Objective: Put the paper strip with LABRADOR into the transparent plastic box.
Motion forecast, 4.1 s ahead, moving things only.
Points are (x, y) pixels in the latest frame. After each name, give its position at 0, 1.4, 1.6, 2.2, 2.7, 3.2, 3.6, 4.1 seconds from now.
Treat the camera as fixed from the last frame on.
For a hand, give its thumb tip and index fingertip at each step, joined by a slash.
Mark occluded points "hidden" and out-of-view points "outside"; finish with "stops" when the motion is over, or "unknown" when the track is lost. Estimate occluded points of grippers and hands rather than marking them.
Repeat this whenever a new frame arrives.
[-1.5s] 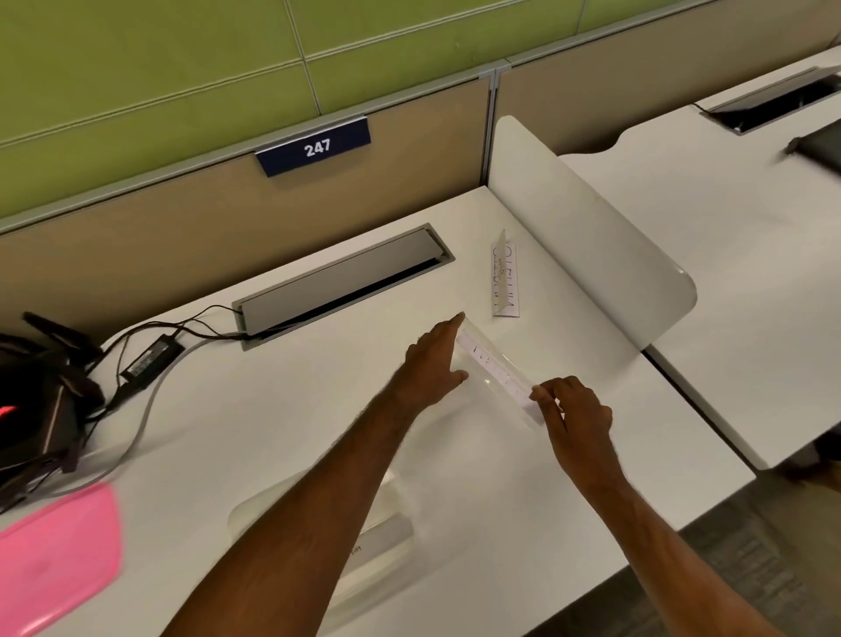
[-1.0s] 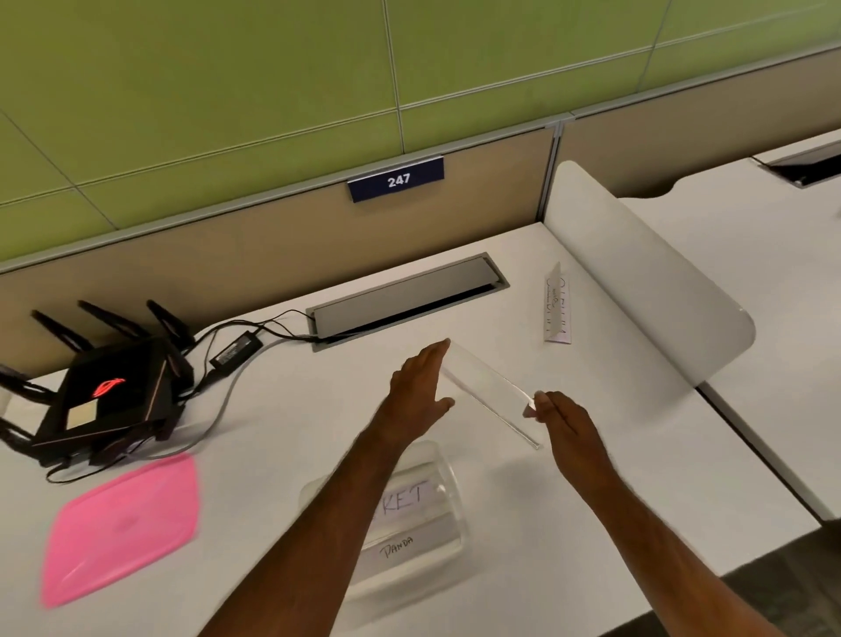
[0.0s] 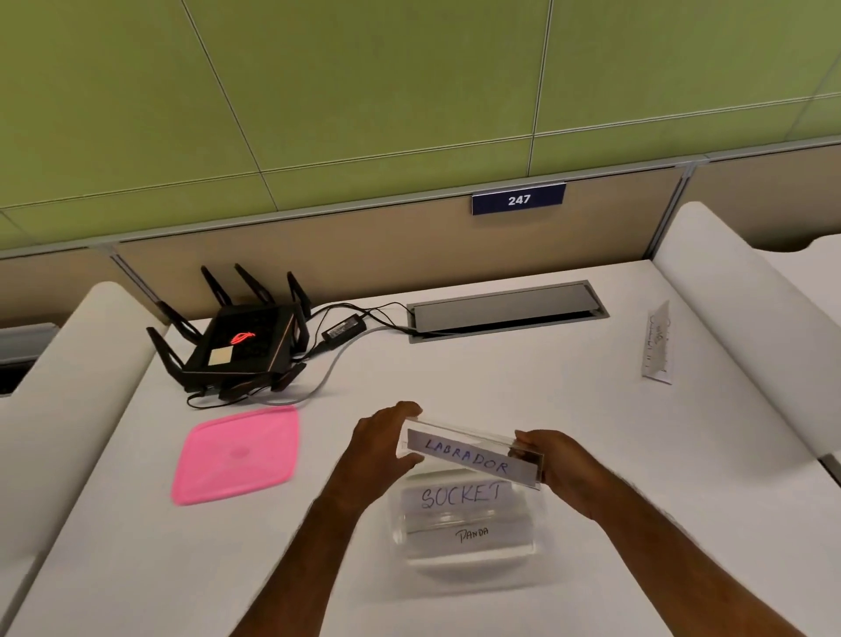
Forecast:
paper strip labelled LABRADOR: (470, 453) (454, 464) (455, 466) (462, 481) (465, 491) (464, 495) (467, 495) (483, 482)
left hand: (422, 460)/(419, 412) (413, 492)/(400, 444) (413, 495)/(401, 446) (423, 511)/(406, 469) (427, 513)/(413, 483) (420, 491)/(415, 482) (424, 491)/(416, 488) (494, 435)/(488, 434)
right hand: (517, 437)/(513, 450) (503, 478)/(503, 433) (503, 479)/(502, 434) (508, 497)/(510, 459) (509, 488)/(506, 467) (516, 481)/(506, 484) (523, 476)/(507, 482) (532, 430)/(534, 428)

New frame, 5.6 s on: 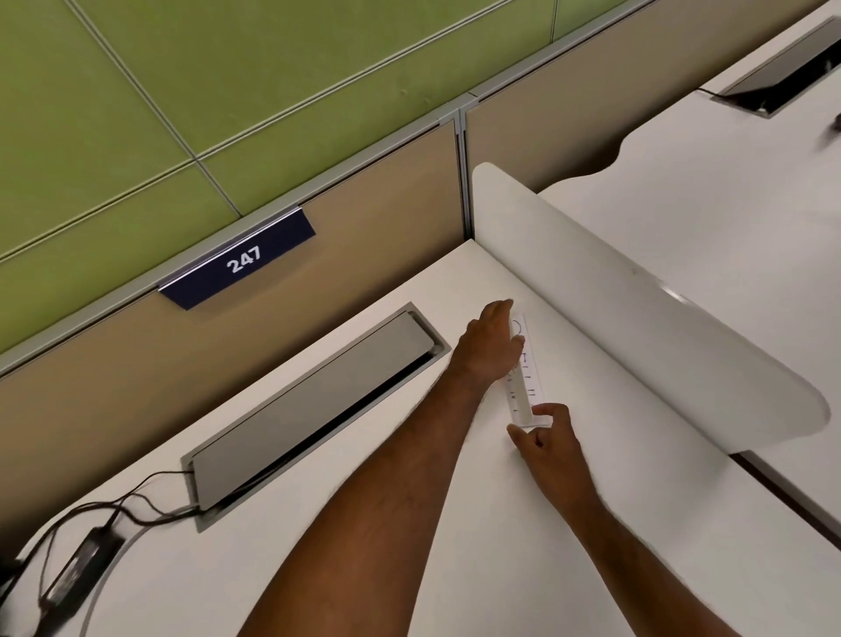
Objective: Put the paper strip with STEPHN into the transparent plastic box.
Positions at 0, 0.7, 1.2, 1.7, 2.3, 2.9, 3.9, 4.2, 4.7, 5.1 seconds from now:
paper strip labelled STEPHN: (526, 372) (516, 369) (478, 365) (389, 449) (279, 615) outside outside outside outside outside
left hand: (519, 334)/(507, 300) (512, 329)/(502, 297) (453, 341)/(425, 309) (351, 447)/(304, 423) (230, 630)/(153, 621) outside outside outside outside outside
right hand: (510, 425)/(534, 409) (509, 420)/(516, 409) (491, 445)/(498, 417) (445, 501)/(479, 495) (381, 607)/(383, 553) outside outside outside outside outside

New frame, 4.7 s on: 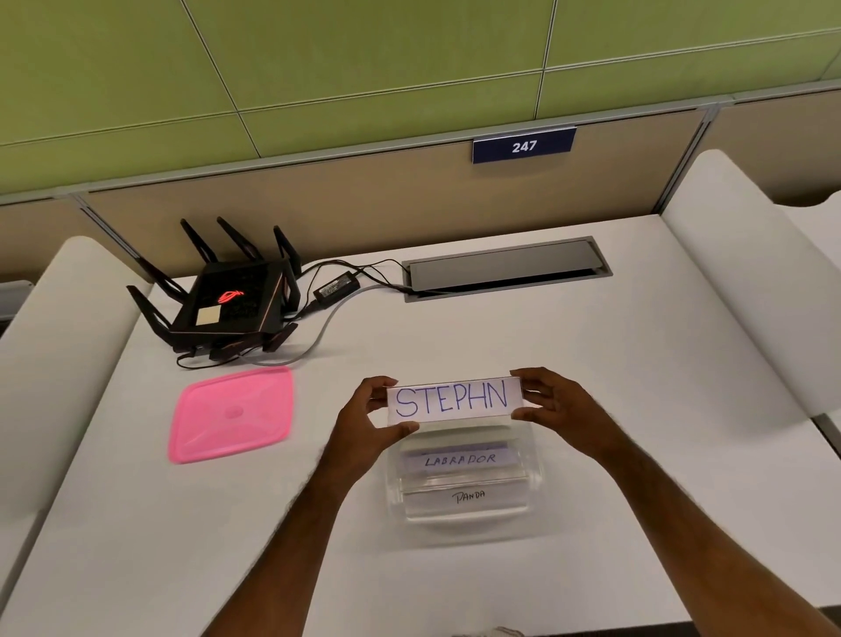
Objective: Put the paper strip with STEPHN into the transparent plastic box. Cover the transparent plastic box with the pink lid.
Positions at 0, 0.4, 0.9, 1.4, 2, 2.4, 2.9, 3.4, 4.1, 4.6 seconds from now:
paper strip labelled STEPHN: (455, 399) (456, 424) (460, 453) (461, 456) (460, 452) (450, 450) stops
pink plastic lid: (233, 414) (233, 414) (233, 414) (233, 414) (233, 414) (233, 414) (233, 414) (233, 414) (263, 414) (265, 425)
left hand: (417, 429)/(395, 385) (421, 455)/(406, 416) (420, 462)/(409, 450) (406, 468)/(400, 470) (407, 466)/(402, 468) (407, 439)/(402, 419) (301, 442)/(280, 419) (197, 442)/(173, 429) (190, 419)/(165, 414) (198, 417)/(170, 418)
right hand: (515, 417)/(512, 378) (515, 439)/(512, 401) (514, 449)/(514, 435) (510, 440)/(508, 436) (510, 444)/(514, 438) (482, 437)/(497, 423) (393, 419)/(412, 382) (277, 406)/(301, 373) (260, 404)/(289, 377) (259, 413)/(286, 387)

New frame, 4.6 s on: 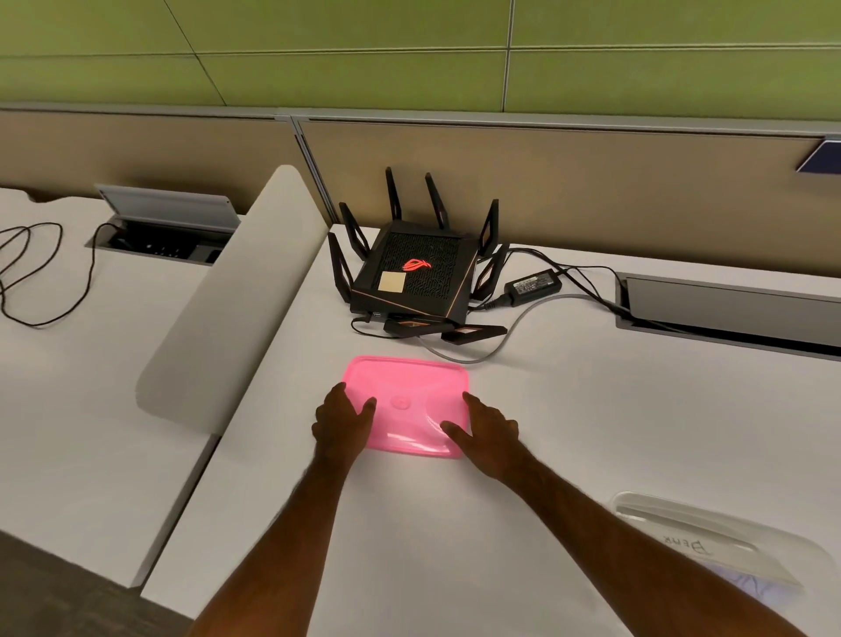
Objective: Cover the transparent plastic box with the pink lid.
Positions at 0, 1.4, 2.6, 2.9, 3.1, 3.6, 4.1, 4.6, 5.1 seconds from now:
pink plastic lid: (405, 405) (520, 404) (690, 471) (697, 511) (685, 533) (668, 548) (671, 557) stops
left hand: (374, 399)/(343, 387) (477, 428)/(442, 398) (650, 490)/(619, 461) (660, 564)/(634, 504) (654, 583)/(633, 528) (633, 575)/(621, 544) (642, 583)/(629, 541) stops
right hand: (444, 421)/(467, 393) (645, 455)/(657, 410) outside outside outside outside outside outside (810, 628)/(820, 554)

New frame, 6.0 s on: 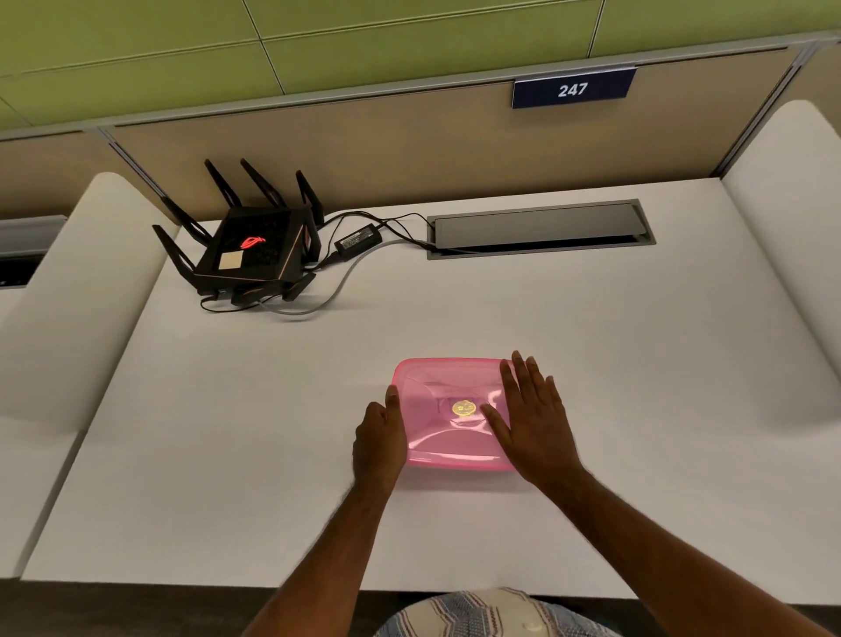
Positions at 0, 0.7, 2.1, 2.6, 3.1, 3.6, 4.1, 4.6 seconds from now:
pink plastic lid: (465, 412) (461, 406) (465, 409) (464, 409) (465, 407) (468, 369) (477, 342) (476, 342)
transparent plastic box: (468, 429) (468, 429) (468, 429) (468, 429) (467, 429) (470, 394) (478, 368) (477, 366)
left hand: (389, 388)/(395, 419) (386, 389)/(391, 421) (398, 359)/(390, 384) (392, 389)/(385, 413) (404, 389)/(407, 385) (411, 352)/(412, 349) (423, 326)/(421, 327) (421, 329)/(419, 328)
right hand: (490, 405)/(510, 362) (486, 397)/(505, 356) (531, 360)/(544, 387) (529, 392)/(548, 416) (523, 387)/(526, 376) (524, 349)/(530, 342) (531, 319)/(536, 318) (534, 322)/(536, 318)

